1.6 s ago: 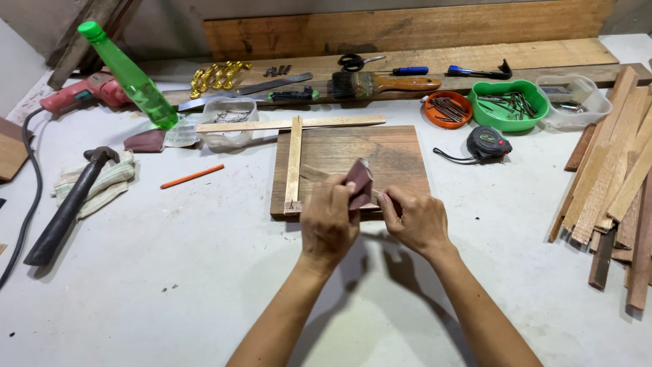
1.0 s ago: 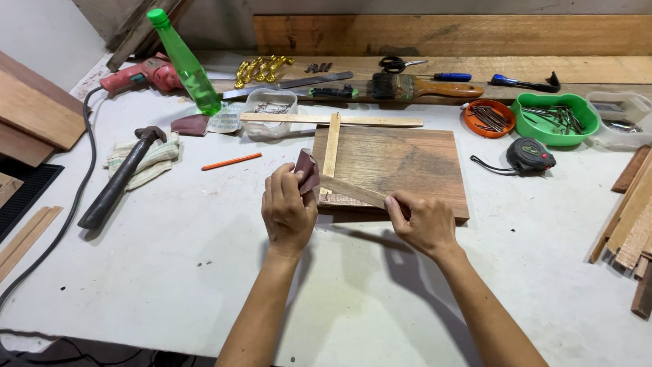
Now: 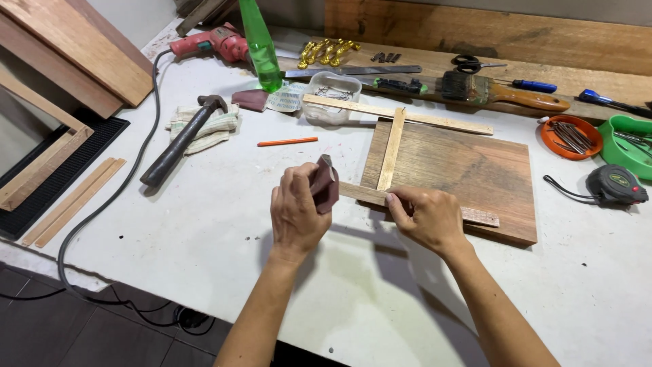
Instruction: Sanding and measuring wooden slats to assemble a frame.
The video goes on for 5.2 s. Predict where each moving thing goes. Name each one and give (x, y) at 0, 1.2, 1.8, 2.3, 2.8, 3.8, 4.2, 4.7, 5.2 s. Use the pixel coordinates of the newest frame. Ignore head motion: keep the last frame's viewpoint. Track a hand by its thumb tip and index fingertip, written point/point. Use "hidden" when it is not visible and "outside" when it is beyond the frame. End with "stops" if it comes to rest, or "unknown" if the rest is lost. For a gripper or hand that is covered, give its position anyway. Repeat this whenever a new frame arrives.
folded maroon sandpaper: (325, 183) (230, 225) (136, 234) (85, 224) (90, 221) (182, 140) (255, 97) (270, 105) (263, 109)
light wooden slat: (367, 195) (216, 216) (98, 223) (39, 205) (55, 201) (151, 165) stops
left hand: (327, 187)/(313, 169) (218, 237)/(206, 216) (127, 240)/(99, 229) (71, 239)/(45, 218) (76, 230)/(56, 219) (170, 145)/(152, 124) (245, 105)/(235, 77) (266, 121)/(256, 76) (288, 121)/(291, 87)
right hand: (392, 197)/(391, 202) (247, 218)/(229, 203) (156, 213)/(123, 209) (98, 194)/(64, 193) (111, 195)/(77, 198) (188, 148)/(176, 130) (254, 108)/(250, 79) (283, 124)/(273, 101) (300, 131)/(291, 111)

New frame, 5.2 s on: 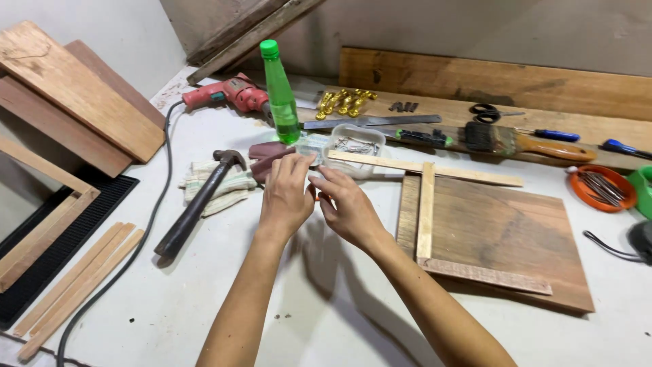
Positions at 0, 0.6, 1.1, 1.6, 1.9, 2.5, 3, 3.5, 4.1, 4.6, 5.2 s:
partial wooden slat frame: (426, 214) (427, 216) (437, 219) (438, 226) (440, 227) (450, 229) (450, 229) (448, 229) (337, 181) stops
left hand: (308, 189)/(313, 155) (441, 230)/(417, 216) (439, 230)/(425, 224) (441, 238)/(427, 232) (442, 238)/(428, 231) (448, 317)/(448, 246) (444, 312)/(445, 250) (442, 314)/(443, 250) (442, 283)/(433, 250) (335, 283)/(330, 261) (171, 320)/(167, 301)
right hand: (322, 200)/(312, 179) (462, 280)/(464, 241) (480, 292)/(476, 273) (482, 300)/(479, 283) (483, 300)/(482, 283) (485, 301)/(484, 285) (485, 302)/(486, 290) (482, 303)/(483, 289) (449, 295)/(449, 257) (347, 299)/(335, 263) (189, 322)/(163, 300)

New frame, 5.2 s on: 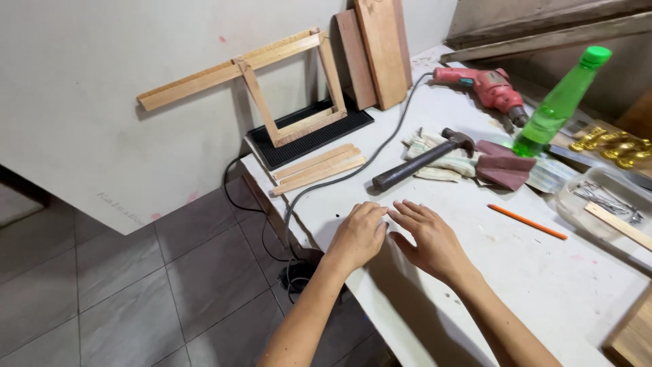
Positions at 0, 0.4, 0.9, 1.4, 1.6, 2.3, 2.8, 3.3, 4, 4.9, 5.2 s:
light wooden slat: (319, 175) (327, 175) (325, 175) (339, 177) (337, 178) (349, 178) (480, 196) outside outside outside outside
partial wooden slat frame: (621, 226) (621, 226) (621, 226) (621, 226) (621, 226) (621, 226) (621, 226) (621, 226) (621, 226) outside outside
left hand: (385, 225)/(387, 211) (319, 184)/(323, 173) (309, 183)/(312, 173) (328, 177)/(329, 172) (327, 185)/(330, 174) (341, 182)/(342, 176) (476, 203)/(479, 197) outside outside outside outside
right hand: (395, 236)/(390, 209) (338, 182)/(329, 171) (330, 174)/(323, 166) (349, 172)/(341, 169) (348, 174)/(340, 168) (361, 174)/(350, 165) (497, 204)/(492, 188) outside outside outside outside

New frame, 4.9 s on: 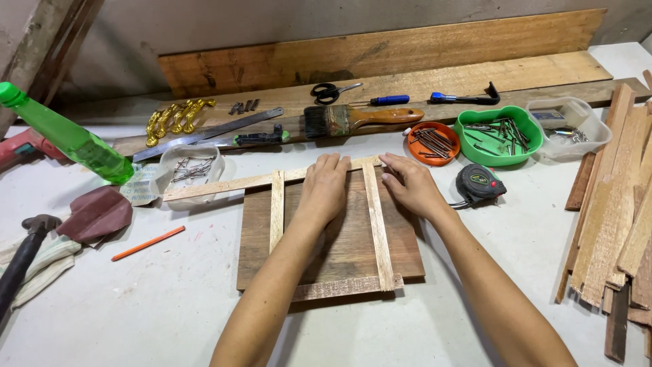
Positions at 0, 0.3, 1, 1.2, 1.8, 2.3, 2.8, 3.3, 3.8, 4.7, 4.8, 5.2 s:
light wooden slat: (378, 224) (380, 224) (381, 225) (381, 224) (382, 222) (384, 225) (385, 223) (387, 220) (388, 218) (390, 219) (391, 222) (387, 217)
left hand: (332, 177)/(344, 155) (337, 174)/(349, 157) (338, 176)/(347, 165) (338, 174)/(347, 166) (353, 203)/(355, 189) (368, 307)/(360, 262) (361, 291)/(361, 265) (362, 280)/(356, 273) (358, 274)/(357, 265) (368, 282)/(356, 267) (374, 268)/(364, 259) (395, 234)/(393, 226)
right hand: (384, 176)/(381, 156) (380, 173)/(375, 152) (369, 190)/(381, 160) (370, 189)/(381, 160) (380, 195)/(386, 166) (369, 197)/(380, 160) (369, 195)/(379, 158) (371, 192)/(380, 159) (374, 190)/(382, 158) (378, 191)/(387, 159) (379, 194)/(386, 163) (412, 218)/(410, 195)

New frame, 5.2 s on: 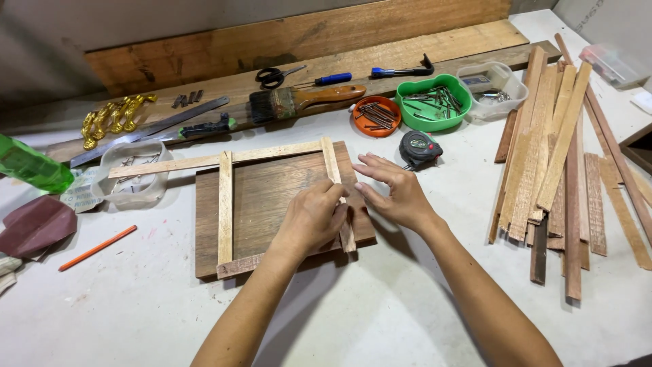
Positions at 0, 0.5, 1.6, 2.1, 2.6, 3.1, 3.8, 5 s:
black and green tape measure: (420, 149) (420, 149) (366, 173) (328, 189) (327, 201) (339, 211) (324, 225) (310, 222)
left hand: (343, 205)/(340, 197) (388, 177)/(389, 164) (364, 196)/(369, 146) (344, 210)/(311, 172) (335, 224)/(317, 178) (342, 233)/(329, 192) (324, 251)/(322, 192) (315, 235)/(315, 197)
right hand: (357, 188)/(353, 167) (409, 166)/(421, 134) (372, 186)/(381, 152) (350, 195)/(343, 164) (348, 176)/(339, 172) (342, 174)/(342, 176) (325, 133)/(325, 136) (315, 127)/(308, 126)

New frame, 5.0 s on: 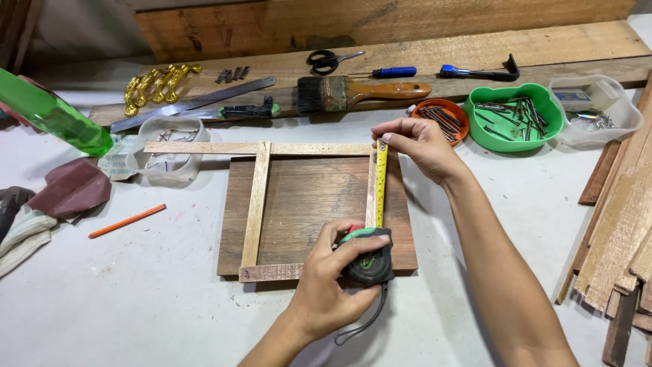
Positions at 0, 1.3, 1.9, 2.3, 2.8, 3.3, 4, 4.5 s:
black and green tape measure: (366, 257) (375, 264) (374, 275) (391, 289) (387, 297) (384, 300) (383, 300) (385, 306)
left hand: (374, 283)/(383, 239) (373, 291)/(385, 230) (372, 295)/(371, 240) (378, 310)/(389, 257) (374, 314)/(380, 264) (376, 323)/(378, 269) (375, 321)/(376, 268) (378, 331)/(376, 276)

